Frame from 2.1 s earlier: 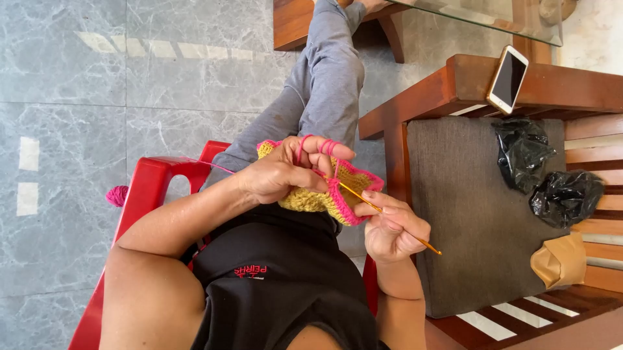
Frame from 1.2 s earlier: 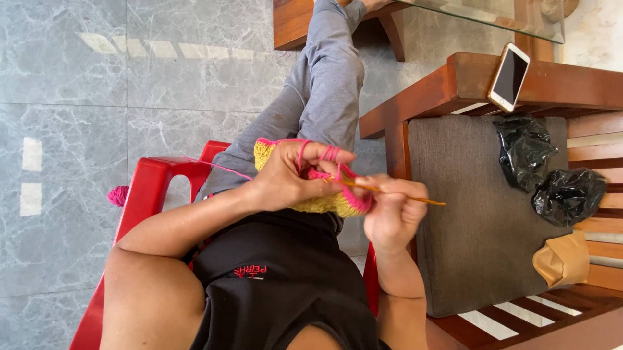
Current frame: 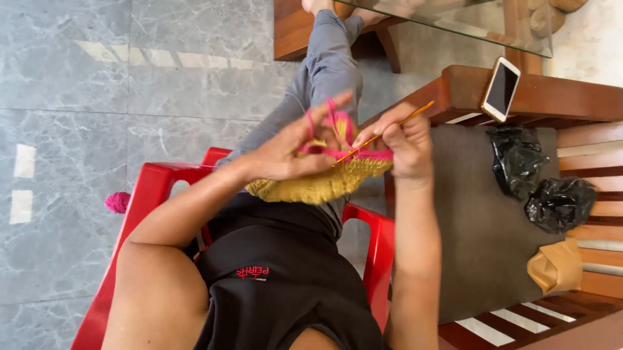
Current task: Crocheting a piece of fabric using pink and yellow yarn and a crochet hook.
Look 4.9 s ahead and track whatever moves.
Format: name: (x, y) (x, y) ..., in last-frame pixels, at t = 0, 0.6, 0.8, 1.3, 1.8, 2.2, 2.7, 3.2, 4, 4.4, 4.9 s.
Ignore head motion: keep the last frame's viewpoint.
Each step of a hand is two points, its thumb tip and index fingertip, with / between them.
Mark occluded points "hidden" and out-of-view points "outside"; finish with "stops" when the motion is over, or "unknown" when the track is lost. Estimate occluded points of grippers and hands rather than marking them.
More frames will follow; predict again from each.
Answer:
yellow crochet piece with pink edging: (323, 173) (319, 177) (318, 180) (315, 185) (313, 188) (327, 183) (318, 196) stops
gold crochet hook: (384, 133) (372, 192) (391, 180) (386, 188) (365, 197) (375, 208) (372, 197) (388, 190) (397, 196) (397, 200) (391, 191)
left hand: (336, 166)/(351, 93) (353, 183)/(336, 101) (350, 185)/(337, 103) (342, 182)/(326, 101) (326, 153)/(314, 94) (323, 159)/(318, 177) (333, 151)/(308, 176) (336, 212)/(359, 174) (335, 190)/(354, 167) (333, 192)/(354, 171) (337, 200)/(356, 172)
right hand: (388, 127)/(377, 132) (365, 187)/(367, 181) (407, 179)/(398, 178) (393, 173)/(365, 179) (361, 198)/(361, 193) (371, 217)/(370, 209) (391, 200)/(378, 192) (411, 186)/(397, 184) (416, 195)/(403, 192) (411, 199)/(401, 196) (413, 187)/(401, 186)

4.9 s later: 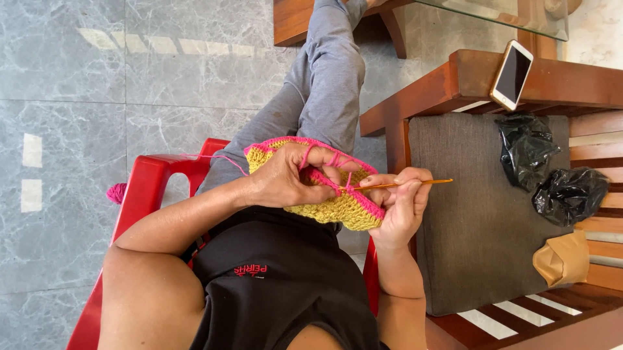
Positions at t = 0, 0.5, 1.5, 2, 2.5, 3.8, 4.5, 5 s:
yellow crochet piece with pink edging: (319, 190) (319, 190) (317, 174) (318, 188) (315, 182) (312, 181) (323, 187) (327, 189)
gold crochet hook: (395, 185) (403, 199) (363, 192) (400, 195) (375, 186) (370, 184) (379, 190) (389, 210)
left hand: (338, 195)/(359, 165) (335, 195)/(355, 165) (343, 178)/(345, 149) (339, 193)/(344, 172) (350, 189)/(337, 110) (345, 195)/(356, 143) (319, 210)/(346, 102) (321, 148)/(294, 153)
right hand: (419, 181)/(406, 179) (416, 197)/(408, 196) (357, 200)/(354, 193) (414, 193)/(409, 188) (386, 192)/(376, 181) (383, 185)/(373, 180) (388, 189)/(377, 188) (405, 208)/(392, 204)

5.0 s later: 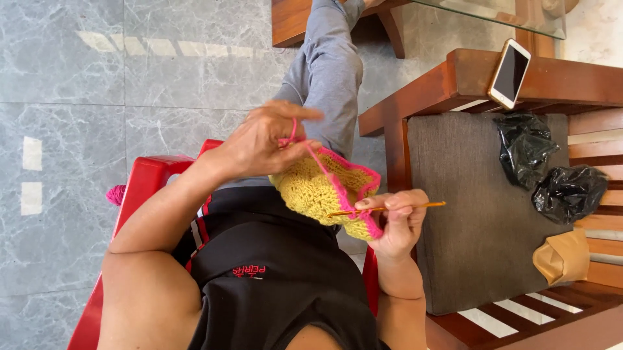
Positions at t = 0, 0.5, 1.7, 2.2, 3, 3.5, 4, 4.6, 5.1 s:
yellow crochet piece with pink edging: (325, 189) (316, 177) (311, 185) (312, 190) (315, 111) (277, 129) (286, 146) (291, 155) (294, 162)
gold crochet hook: (386, 209) (369, 207) (382, 219) (383, 219) (406, 94) (359, 155) (362, 175) (376, 177) (383, 174)
left hand: (318, 148)/(291, 153) (347, 191)/(323, 107) (331, 184)/(346, 124) (326, 194)/(351, 141) (356, 104)/(362, 54) (342, 157)/(348, 122) (330, 167)/(342, 133) (341, 185)/(350, 135) (330, 183)/(345, 155)
right hand: (403, 207)/(390, 203) (371, 224)/(370, 207) (388, 227)/(386, 217) (391, 232)/(386, 220) (425, 82)/(409, 85) (354, 152)/(347, 152) (361, 176)/(355, 171) (380, 170)/(372, 171) (401, 169)/(388, 171)

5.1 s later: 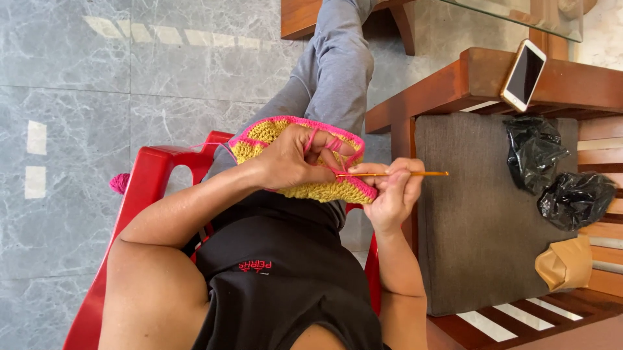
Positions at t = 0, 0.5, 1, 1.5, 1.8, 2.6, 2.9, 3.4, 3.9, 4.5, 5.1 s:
yellow crochet piece with pink edging: (302, 158) (303, 156) (306, 165) (305, 162) (303, 156) (307, 162) (309, 165) (306, 167) (322, 180) (327, 184) (309, 162)
gold crochet hook: (392, 174) (359, 198) (385, 206) (378, 186) (358, 186) (372, 190) (395, 207) (374, 175) (394, 182) (392, 188) (363, 193)
left hand: (338, 181)/(354, 153) (351, 175)/(356, 129) (337, 164)/(343, 150) (352, 187)/(353, 121) (350, 183)/(350, 122) (351, 188)/(357, 124) (343, 181)/(358, 133) (346, 188)/(361, 144) (314, 134)/(298, 132) (324, 168)/(308, 173) (360, 190)/(357, 130)
right hand: (412, 170)/(398, 171) (352, 188)/(353, 184) (384, 209)/(378, 196) (384, 189)/(377, 181) (350, 181)/(351, 178) (369, 193)/(363, 186) (404, 210)/(394, 200) (388, 174)/(377, 171) (409, 175)/(393, 177) (410, 180)/(394, 182) (354, 190)/(357, 183)

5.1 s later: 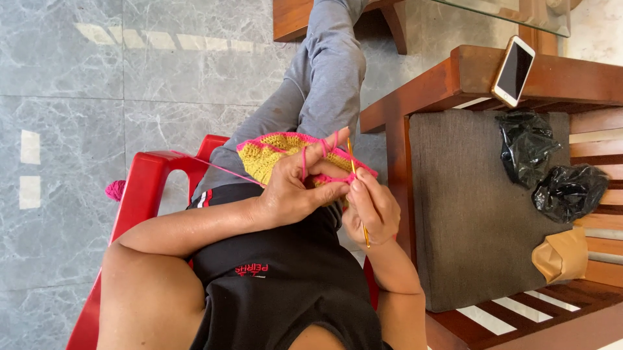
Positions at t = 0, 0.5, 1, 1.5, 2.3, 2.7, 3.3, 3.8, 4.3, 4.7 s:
yellow crochet piece with pink edging: (304, 163) (309, 177) (310, 183) (310, 185) (308, 185) (310, 189) (304, 184) (301, 161) (320, 179) (319, 182)
gold crochet hook: (358, 192) (379, 205) (382, 216) (377, 220) (388, 201) (387, 202) (369, 174) (371, 147) (380, 164) (384, 170)
left hand: (355, 190)/(350, 130) (337, 187)/(351, 134) (332, 184)/(351, 137) (326, 183)/(345, 146) (332, 187)/(348, 148) (321, 189)/(343, 155) (343, 184)/(349, 141) (333, 157)/(343, 136) (316, 155)/(299, 154) (301, 156)/(336, 137)
right hand: (349, 190)/(351, 183) (386, 220)/(380, 204) (387, 227)/(382, 212) (379, 229)/(375, 216) (398, 203)/(387, 198) (398, 205)/(387, 202) (382, 172)/(371, 171) (371, 142)/(355, 143) (392, 152)/(379, 161) (392, 160)/(378, 168)

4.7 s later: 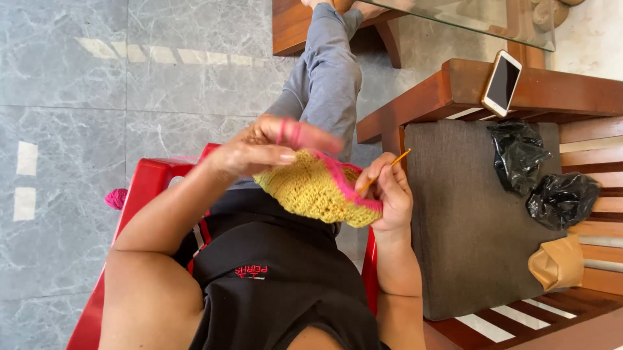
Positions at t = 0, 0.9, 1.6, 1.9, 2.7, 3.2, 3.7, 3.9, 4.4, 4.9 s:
yellow crochet piece with pink edging: (317, 188) (303, 178) (307, 183) (308, 184) (309, 187) (308, 185) (309, 188) (309, 188) (306, 184) (311, 142)
gold crochet hook: (380, 175) (353, 188) (373, 203) (374, 213) (377, 209) (377, 202) (377, 209) (388, 195) (364, 179) (384, 131)
left hand: (301, 159)/(333, 141) (345, 191)/(323, 110) (335, 180)/(325, 107) (331, 180)/(331, 110) (330, 179)/(331, 115) (331, 177)/(331, 118) (324, 174)/(327, 112) (336, 184)/(339, 125) (344, 183)/(341, 122) (336, 114)/(325, 78)
right hand: (387, 166)/(374, 174) (347, 195)/(347, 190) (377, 211)/(373, 197) (376, 220)/(372, 206) (382, 216)/(376, 204) (379, 204)/(372, 197) (382, 216)/(374, 206) (399, 196)/(374, 186) (367, 181)/(358, 177) (379, 130)/(363, 119)

